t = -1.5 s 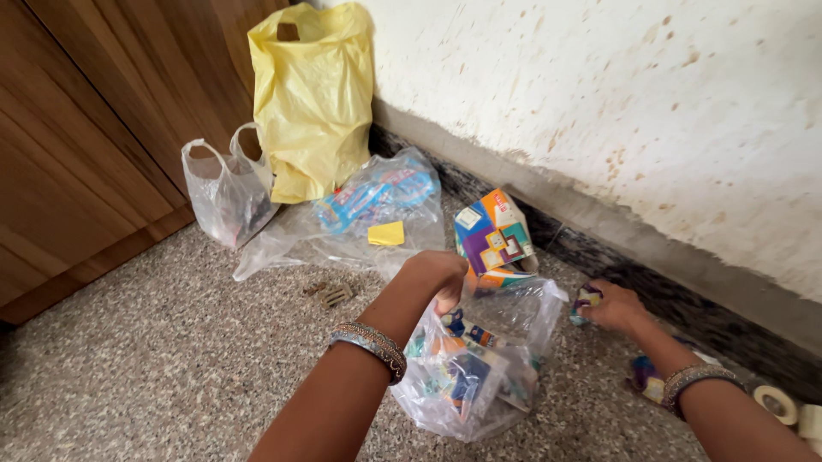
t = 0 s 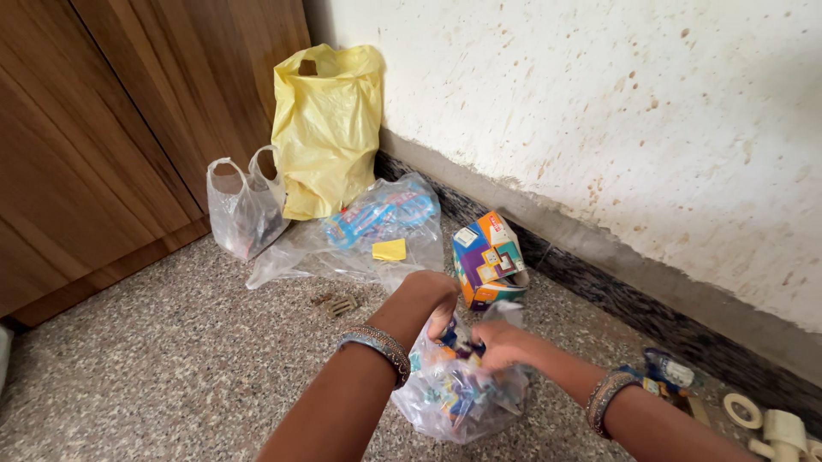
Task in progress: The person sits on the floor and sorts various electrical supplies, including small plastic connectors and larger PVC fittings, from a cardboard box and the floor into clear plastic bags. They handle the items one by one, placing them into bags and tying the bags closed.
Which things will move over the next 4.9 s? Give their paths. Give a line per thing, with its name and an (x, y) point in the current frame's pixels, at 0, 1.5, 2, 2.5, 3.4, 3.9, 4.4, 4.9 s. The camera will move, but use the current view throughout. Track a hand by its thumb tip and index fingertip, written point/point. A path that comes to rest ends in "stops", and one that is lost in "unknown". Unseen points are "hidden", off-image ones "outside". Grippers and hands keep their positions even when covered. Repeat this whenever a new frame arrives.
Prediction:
clear plastic bag of small colorful packets: (459, 381) (467, 374) (467, 377) (461, 378) (460, 371) (507, 355) (562, 374) (567, 371)
small purple and cream packet: (636, 380) (631, 388) (628, 383) (502, 305) (455, 330) hidden hidden hidden
left hand: (428, 337)/(433, 315) (427, 330)/(426, 316) (421, 329)/(422, 317) (414, 324)/(418, 314) (419, 316)/(429, 308) (467, 299)/(481, 289) (526, 316)/(540, 308) (528, 318)/(543, 294)
right hand: (482, 375)/(476, 342) (644, 405)/(632, 358) (637, 399)/(626, 364) (492, 320)/(504, 291) (521, 331)/(504, 321) (603, 337)/(600, 324) (664, 365)/(668, 369) (720, 379)/(712, 367)

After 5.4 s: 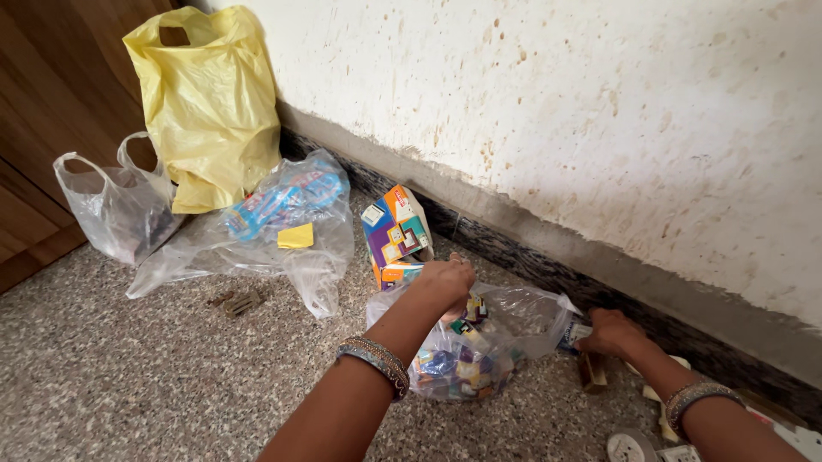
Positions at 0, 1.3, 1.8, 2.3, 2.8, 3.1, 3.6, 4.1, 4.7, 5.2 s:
clear plastic bag of small colorful packets: (469, 344) (463, 349) (458, 349) (458, 350) (467, 338) (491, 317) (546, 308) (575, 323) (533, 330) (486, 360)
small blue packet with white label: (574, 334) (469, 312) hidden hidden hidden hidden hidden hidden hidden hidden
left hand: (445, 307)/(462, 279) (419, 311)/(445, 269) (411, 312)/(435, 285) (409, 313)/(430, 290) (430, 263)/(437, 253) (452, 236)/(459, 223) (488, 184)/(491, 161) (498, 179)/(500, 196) (538, 192)/(547, 198) (531, 251)/(533, 263)
right hand: (576, 346)/(591, 324) (488, 318)/(487, 296) (500, 303)/(500, 287) (532, 333)/(534, 330) (569, 303)/(562, 300) (610, 268)/(601, 262) (682, 210)/(683, 192) (679, 205)/(675, 177) (567, 216)/(550, 186) (535, 255)/(528, 221)

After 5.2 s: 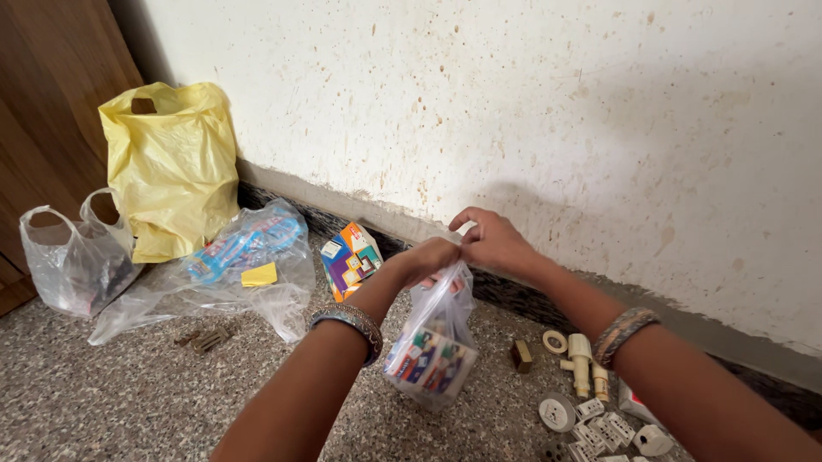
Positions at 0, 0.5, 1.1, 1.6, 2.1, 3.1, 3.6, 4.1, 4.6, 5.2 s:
clear plastic bag of small colorful packets: (434, 344) (425, 345) (427, 354) (423, 356) (418, 356) (424, 356) (424, 368) (422, 355) (411, 340) (416, 370)
left hand: (459, 257)/(463, 268) (439, 259)/(418, 250) (434, 279)/(427, 293) (422, 286)/(429, 293) (420, 290)/(424, 294) (387, 285)/(388, 286) (358, 306)/(362, 303) (388, 282)/(387, 281) (424, 259)/(427, 259) (438, 286)/(412, 262)
right hand: (458, 254)/(452, 232) (439, 294)/(436, 281) (444, 286)/(433, 279) (439, 291)/(441, 275) (432, 289)/(423, 270) (459, 315)/(450, 299) (487, 359)/(481, 349) (457, 288)/(456, 295) (432, 257)/(433, 257) (435, 277)/(434, 283)

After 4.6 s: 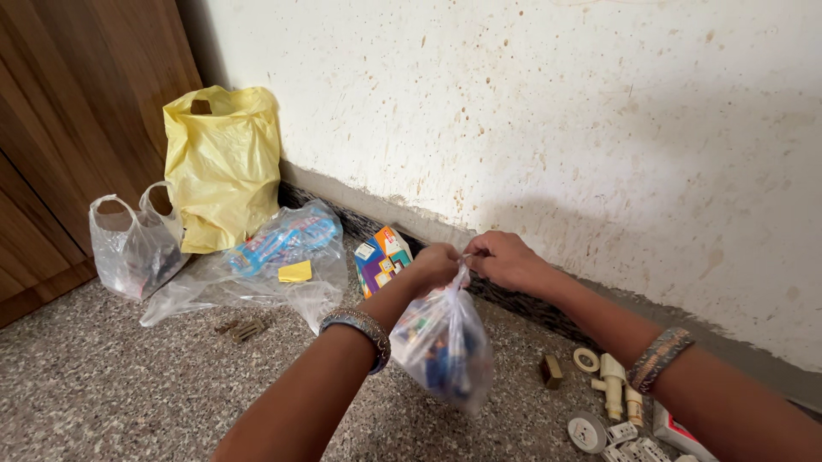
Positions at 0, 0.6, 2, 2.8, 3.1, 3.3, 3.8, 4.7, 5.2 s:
clear plastic bag of small colorful packets: (443, 344) (446, 377) (447, 380) (446, 389) (450, 370) (452, 329) (448, 315) (446, 298) (446, 298)
left hand: (459, 265)/(461, 265) (472, 292)/(446, 267) (466, 304)/(466, 304) (443, 376)/(429, 336) (437, 333)/(436, 322) (440, 291)/(438, 283) (445, 288)/(432, 269) (405, 254)/(398, 243) (260, 253)/(255, 240)
right hand: (470, 262)/(470, 263) (468, 282)/(467, 289) (480, 312)/(488, 316) (476, 364)/(467, 335) (472, 316)/(469, 310) (475, 284)/(475, 276) (474, 281)/(474, 267) (405, 241)/(402, 228) (278, 245)/(281, 238)

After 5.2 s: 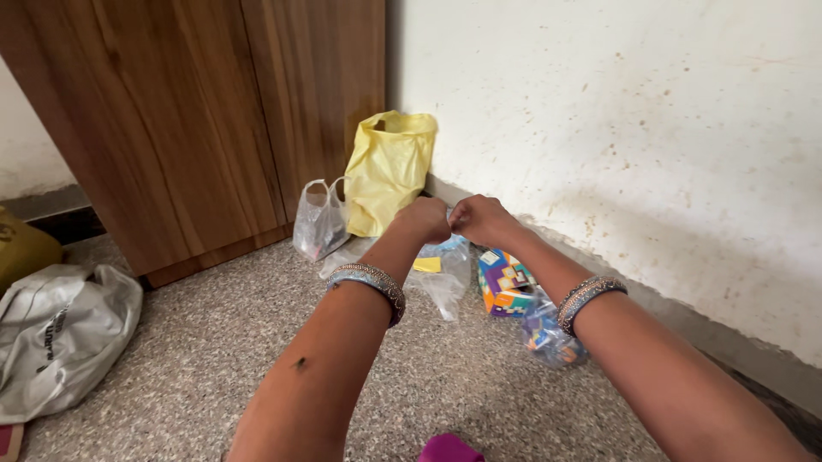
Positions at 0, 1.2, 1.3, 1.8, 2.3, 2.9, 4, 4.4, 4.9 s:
large clear plastic bag with yellow label: (430, 267) (398, 245) (401, 246) (399, 244) (404, 252) (379, 263) (278, 263) (256, 236) (247, 225)
light blue printed plastic pouch: (443, 245) (443, 245) (443, 245) (403, 234) (404, 241) (379, 259) (297, 257) (261, 221) (248, 222)
left hand: (444, 232)/(438, 223) (411, 273)/(408, 266) (411, 278)/(408, 270) (426, 253)/(404, 241) (408, 266)/(400, 259) (393, 274)/(387, 266) (255, 216)/(252, 221) (204, 179)/(186, 183) (223, 184)/(202, 183)
right hand: (453, 230)/(454, 226) (442, 271)/(455, 265) (445, 270)/(456, 268) (421, 282)/(415, 278) (432, 257)/(441, 261) (411, 305)/(410, 305) (382, 282)/(358, 270) (332, 204)/(331, 207) (310, 179)/(306, 174)

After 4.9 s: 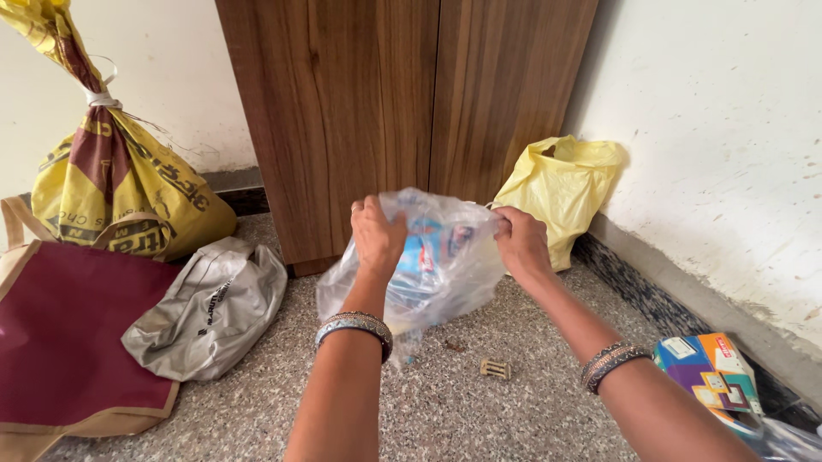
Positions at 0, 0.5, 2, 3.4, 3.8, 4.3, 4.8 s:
large clear plastic bag with yellow label: (417, 263) (412, 250) (605, 264) outside hidden outside outside
light blue printed plastic pouch: (419, 259) (423, 330) (421, 342) hidden hidden hidden hidden
light blue printed plastic pouch: hidden (421, 223) (394, 425) hidden hidden hidden hidden
left hand: (402, 211)/(380, 205) (381, 158)/(374, 144) (549, 161)/(558, 171) outside unknown
right hand: (501, 223)/(494, 213) (515, 227)/(511, 227) (660, 246)/(735, 176) unknown

